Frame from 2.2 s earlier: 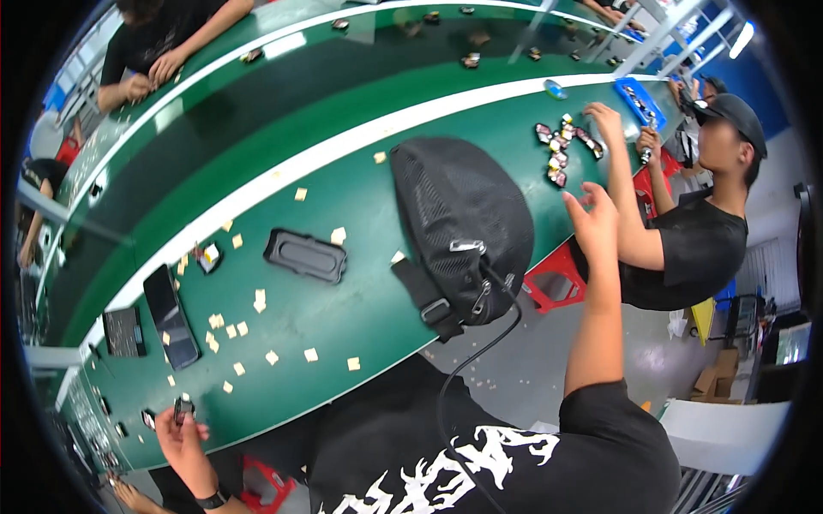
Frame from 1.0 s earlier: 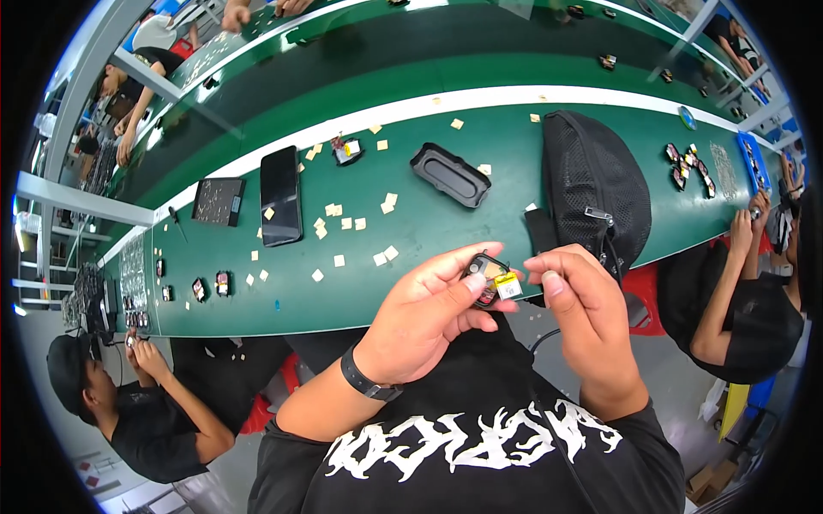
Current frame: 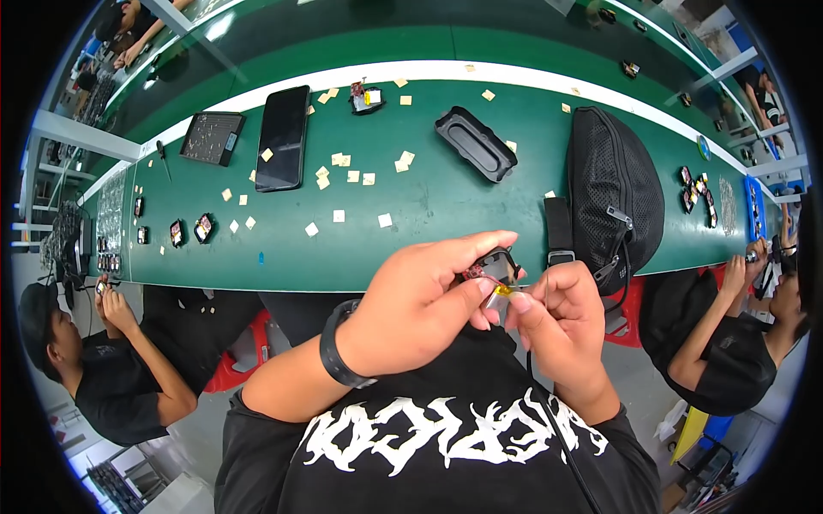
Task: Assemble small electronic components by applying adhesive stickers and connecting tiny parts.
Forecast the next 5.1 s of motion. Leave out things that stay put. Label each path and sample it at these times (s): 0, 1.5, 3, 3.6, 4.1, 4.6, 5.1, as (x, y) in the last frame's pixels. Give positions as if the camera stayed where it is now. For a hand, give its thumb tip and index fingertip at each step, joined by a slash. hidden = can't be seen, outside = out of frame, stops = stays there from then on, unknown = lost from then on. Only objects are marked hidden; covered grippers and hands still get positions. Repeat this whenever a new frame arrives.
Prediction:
small black electronic module: (495, 272) (486, 276) (464, 281) (465, 287) (471, 313) stops
thin metal tweezers: (525, 288) hidden (521, 287) (527, 315) (492, 338) (488, 343) (485, 343)
left hand: (479, 286)/(510, 236) (482, 285)/(499, 255) (475, 286)/(486, 272) (455, 301)/(482, 268) (439, 332)/(501, 275) (440, 336)/(501, 285) (437, 339)/(499, 285)
right hand: (519, 299)/(538, 290) (506, 293)/(510, 283) (519, 293)/(525, 286) (516, 323)/(529, 305) (521, 335)/(519, 319) (519, 343)/(514, 327) (516, 347)/(512, 327)

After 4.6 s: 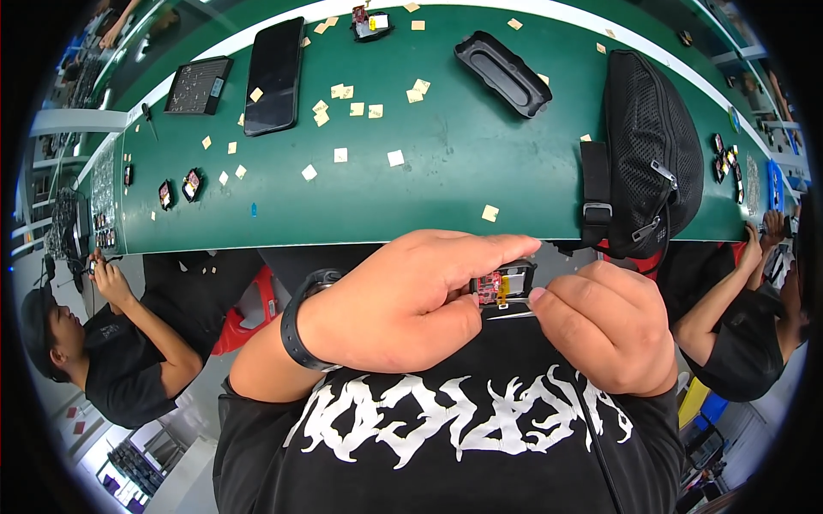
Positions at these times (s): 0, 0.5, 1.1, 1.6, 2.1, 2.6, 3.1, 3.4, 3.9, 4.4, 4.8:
small black electronic module: (504, 284) (504, 284) (501, 281) (494, 291) (384, 226) (199, 191) (195, 180) stops
small black electronic module: hidden hidden hidden hidden hidden (713, 173) (715, 184) (633, 220) (559, 192) (552, 193) (540, 193)
thin metal tweezers: (519, 310) (516, 310) (513, 305) (504, 312) (646, 220) hidden hidden hidden (604, 237) stops
left hand: (464, 301)/(540, 240) (461, 304)/(537, 241) (454, 300)/(528, 241) (453, 303)/(527, 248) (378, 233)/(394, 197) (196, 194)/(191, 187) (382, 181)/(377, 135) (630, 244)/(628, 179) (565, 214)/(571, 168) (550, 208)/(561, 180) (532, 217)/(548, 170)
right hand: (554, 310)/(552, 293) (550, 315)/(549, 293) (547, 312)/(547, 287) (536, 312)/(535, 296) (653, 240)/(667, 230) (705, 168)/(718, 179) (707, 197)/(709, 193) (626, 257)/(656, 222) (600, 255)/(605, 245) (573, 240)/(591, 243) (580, 243)/(590, 223)

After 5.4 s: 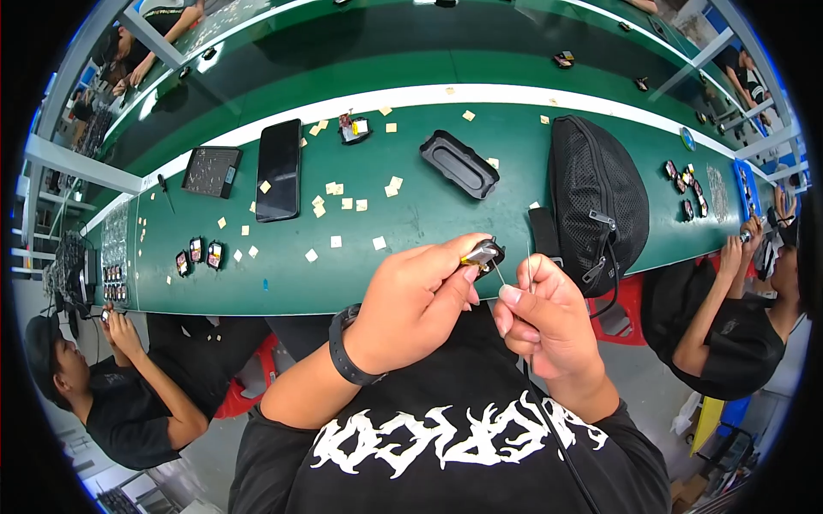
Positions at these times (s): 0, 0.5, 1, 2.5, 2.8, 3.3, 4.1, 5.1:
small black electronic module: (482, 256) (485, 276) (472, 278) (474, 287) (457, 277) (475, 282) (374, 268) (208, 237)
thin metal tweezers: (525, 281) hidden hidden hidden hidden (555, 322) hidden hidden
left hand: (470, 272)/(487, 240) (481, 286)/(499, 267) (475, 285)/(490, 271) (476, 283)/(495, 279) (454, 263)/(470, 277) (454, 289)/(485, 265) (371, 281)/(369, 247) (495, 247)/(524, 243)
right hand: (512, 285)/(525, 284) (501, 291)/(510, 256) (503, 290)/(505, 277) (496, 297)/(502, 277) (537, 304)/(541, 289) (541, 329)/(549, 312) (642, 235)/(646, 235) (575, 291)/(570, 270)

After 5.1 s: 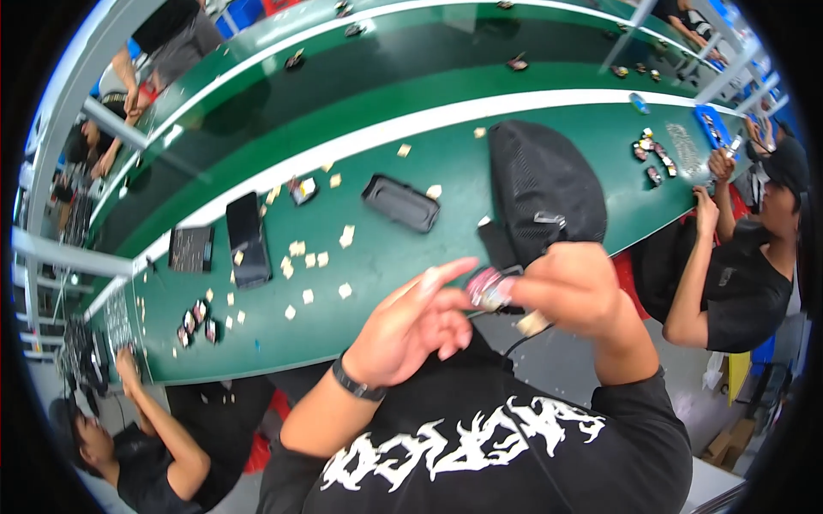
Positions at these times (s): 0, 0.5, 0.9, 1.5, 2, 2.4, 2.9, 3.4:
small black electronic module: (489, 289) (402, 302) (397, 307) (414, 308) (401, 308) (407, 311) (408, 305) (422, 307)
left hand: (437, 280)/(473, 265) (403, 314)/(392, 288) (394, 315)/(386, 294) (395, 323)/(395, 307) (391, 311)/(387, 296) (406, 315)/(395, 304) (406, 311)/(397, 302) (420, 320)/(410, 306)
right hand: (529, 301)/(514, 285) (474, 296)/(479, 338) (455, 311)/(451, 314) (430, 319)/(432, 320) (447, 314)/(449, 300) (446, 321)/(427, 309) (440, 318)/(427, 305) (438, 317)/(436, 311)

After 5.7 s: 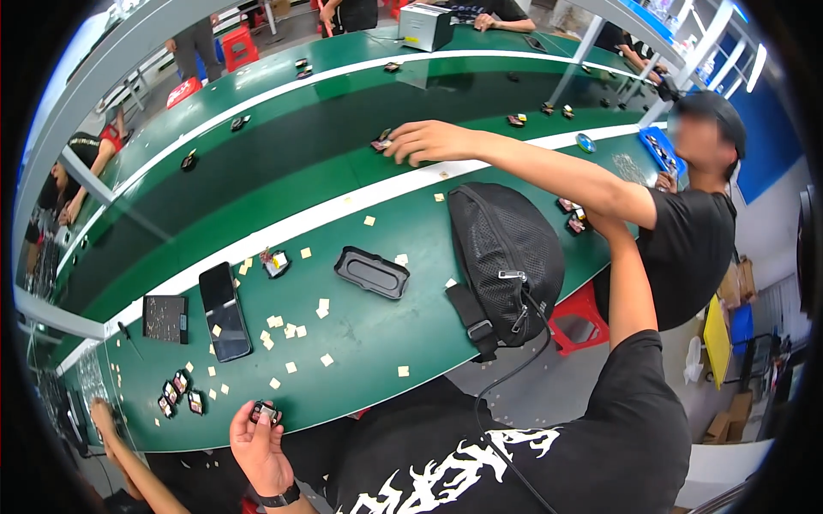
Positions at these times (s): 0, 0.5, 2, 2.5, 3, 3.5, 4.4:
small black electronic module: (266, 414) (293, 401) (369, 379) (272, 384) (196, 386) stops
small black electronic module: hidden (605, 292) (362, 368) (384, 358) (401, 353) (377, 375) (377, 382)
left hand: (260, 420)/(248, 405) (286, 408)/(277, 389) (361, 420)/(375, 382) (265, 397)/(256, 373) (237, 389)/(219, 371) (379, 387)/(377, 357) (371, 395)/(372, 367)
right hand: (591, 217)/(583, 207) (600, 298)/(604, 283) (395, 398)/(375, 392) (397, 378)/(384, 347) (406, 371)/(401, 336) (412, 396)/(405, 382) (433, 388)/(426, 390)

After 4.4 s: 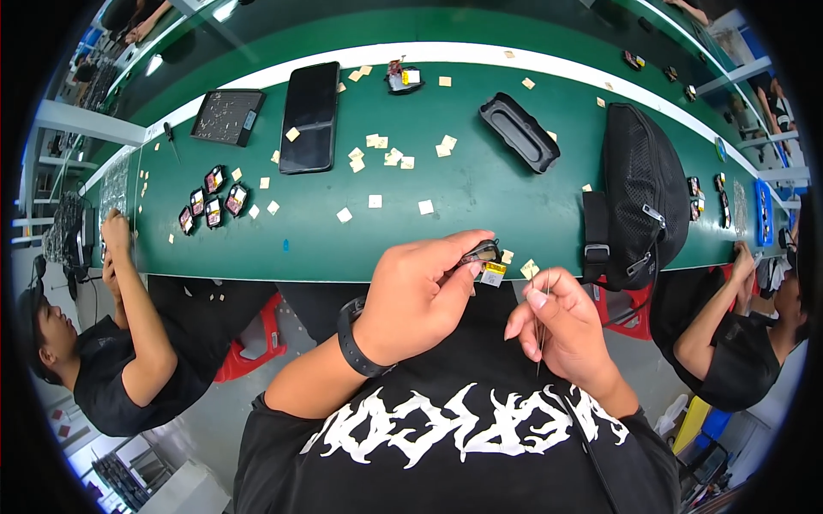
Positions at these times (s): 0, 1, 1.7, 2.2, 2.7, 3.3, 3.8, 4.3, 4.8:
small black electronic module: (482, 257) (509, 270) (496, 270) (493, 266) (498, 275) (493, 287) (496, 303) (486, 301) (489, 294)
thin metal tweezers: (540, 328) (539, 319) hidden hidden hidden hidden (530, 351) (535, 352) (507, 357)
left hand: (468, 271)/(483, 237) (489, 278)/(510, 249) (493, 279)/(506, 255) (488, 278)/(501, 254) (488, 295)/(511, 259) (483, 294)/(504, 261) (490, 317)/(517, 295) (481, 305)/(505, 283) (473, 308)/(502, 286)
right hand: (537, 291)/(525, 290) (520, 279)/(524, 286) (510, 298)/(517, 279) (514, 280)/(519, 266) (510, 277)/(525, 264) (520, 315)/(510, 284) (532, 319)/(524, 309) (530, 322)/(509, 303) (510, 329)/(495, 310)

